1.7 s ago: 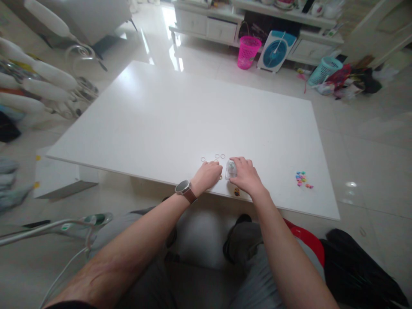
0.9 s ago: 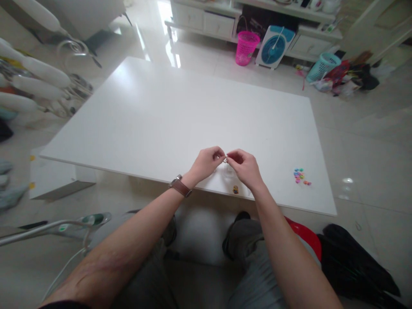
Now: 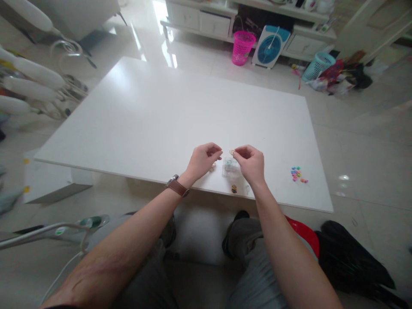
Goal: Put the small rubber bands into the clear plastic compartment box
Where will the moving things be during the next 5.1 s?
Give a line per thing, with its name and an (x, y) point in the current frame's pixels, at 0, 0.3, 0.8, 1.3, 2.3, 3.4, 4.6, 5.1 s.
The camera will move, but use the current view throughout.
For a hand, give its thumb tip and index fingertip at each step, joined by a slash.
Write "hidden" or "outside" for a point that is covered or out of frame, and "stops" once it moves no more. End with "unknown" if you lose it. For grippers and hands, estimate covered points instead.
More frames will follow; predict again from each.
small yellow rubber bands: (231, 153) (236, 157) (231, 162) (230, 167) hidden hidden hidden hidden
left hand: (223, 153)/(222, 154) (215, 149)/(215, 149) (205, 147)/(207, 145) (199, 164)/(205, 163) (204, 163)/(205, 166) (209, 165)/(210, 168) (210, 163)/(208, 167) (211, 158)/(210, 157)
right hand: (232, 152)/(234, 153) (238, 156)/(236, 157) (233, 161)/(231, 162) (233, 165)/(230, 165) (230, 169)/(227, 168) stops

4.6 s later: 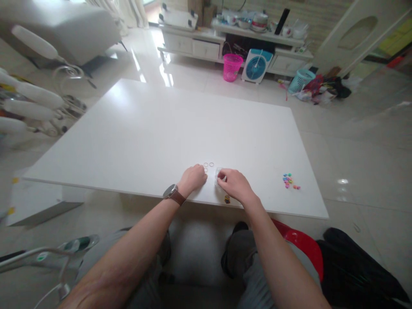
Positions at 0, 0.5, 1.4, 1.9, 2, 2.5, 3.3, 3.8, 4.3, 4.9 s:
left hand: (203, 174)/(202, 177) (203, 169)/(203, 168) (212, 168)/(214, 171) (190, 172)/(192, 172) (192, 174)/(195, 175) (196, 177)/(198, 180) (191, 166)/(192, 169) (191, 173)/(190, 177) (203, 179)/(200, 181) (205, 177)/(203, 178)
right hand: (219, 179)/(218, 180) (220, 179)/(219, 181) (229, 175)/(228, 176) (227, 186)/(222, 170) (225, 185)/(221, 171) (222, 181)/(221, 172) (223, 179)/(221, 173) (222, 181)/(220, 175) stops

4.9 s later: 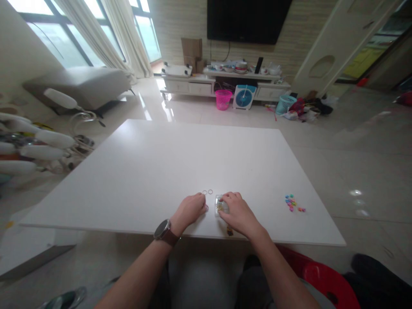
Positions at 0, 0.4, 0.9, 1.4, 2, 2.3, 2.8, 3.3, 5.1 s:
small pink rubber bands: hidden hidden hidden hidden (216, 201) (225, 195) (229, 198) hidden hidden
left hand: (206, 206)/(203, 207) (202, 206)/(202, 209) (210, 189)/(208, 191) (209, 197)/(206, 199) (216, 201)/(217, 201) (212, 197)/(212, 193) (186, 194)/(191, 193) (187, 201)/(193, 199) (193, 224)/(194, 219)
right hand: (221, 210)/(219, 203) (221, 211)/(219, 203) (222, 212)/(219, 204) (232, 202)/(231, 199) (216, 202)/(216, 204) (225, 195)/(225, 197) (230, 199)/(228, 200) (228, 198)/(225, 198) (225, 200)/(223, 201)

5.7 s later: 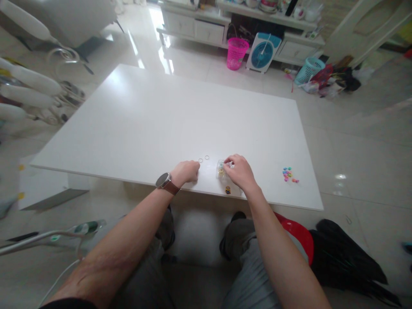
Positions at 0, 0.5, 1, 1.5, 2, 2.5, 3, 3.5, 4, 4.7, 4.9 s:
left hand: (194, 178)/(195, 177) (196, 159)/(196, 161) (199, 160)/(199, 162) (202, 161)/(200, 164) (207, 156)/(205, 158) (215, 160)/(213, 162) (232, 169)/(227, 172) (231, 176)/(229, 178) (228, 180)/(227, 180) (213, 175)/(221, 160) (212, 175)/(221, 162)
right hand: (226, 165)/(224, 166) (226, 165)/(224, 166) (226, 166)/(224, 167) (226, 166)/(224, 167) (228, 167)/(226, 168) (236, 162)/(234, 163) (242, 157)/(241, 159) (239, 159)/(238, 161) (227, 159)/(226, 165) (219, 175)/(219, 159) (216, 176)/(217, 160)

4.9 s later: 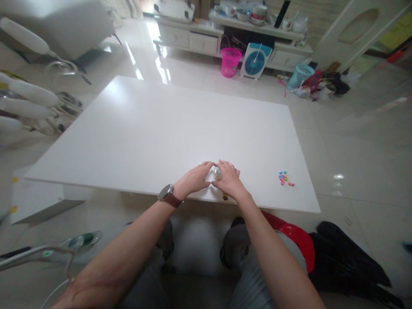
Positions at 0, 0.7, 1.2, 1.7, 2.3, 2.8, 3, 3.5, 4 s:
clear plastic compartment box: (217, 174) (218, 175) (213, 178) (213, 176) (224, 172) (225, 170) (226, 169) (230, 168) (229, 171)
clear plastic box lid: hidden hidden hidden hidden (217, 184) (218, 183) (219, 185) (217, 181) (208, 171)
left hand: (208, 182)/(217, 168) (205, 181)/(214, 170) (208, 183)/(213, 171) (211, 183)/(216, 164) (218, 193)/(218, 172) (217, 188)/(218, 178) (219, 196)/(221, 179) (213, 188)/(212, 182) (208, 178)/(208, 165)
right hand: (213, 182)/(213, 166) (217, 183)/(215, 167) (217, 183)/(213, 168) (214, 183)/(212, 168) (226, 179)/(224, 162) (227, 178)/(225, 161) (228, 177)/(226, 160) (231, 176)/(230, 159) (232, 178)/(229, 162)

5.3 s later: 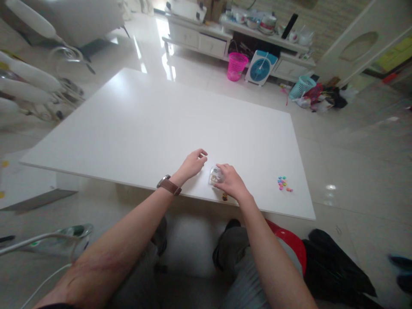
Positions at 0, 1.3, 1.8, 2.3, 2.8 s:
clear plastic box lid: (205, 163) (214, 175) (218, 173) stops
left hand: (206, 158)/(208, 156) (211, 185)/(213, 171) (222, 210)/(225, 210) unknown
right hand: (216, 183)/(215, 166) (214, 184)/(213, 169) (244, 176)/(241, 167) unknown

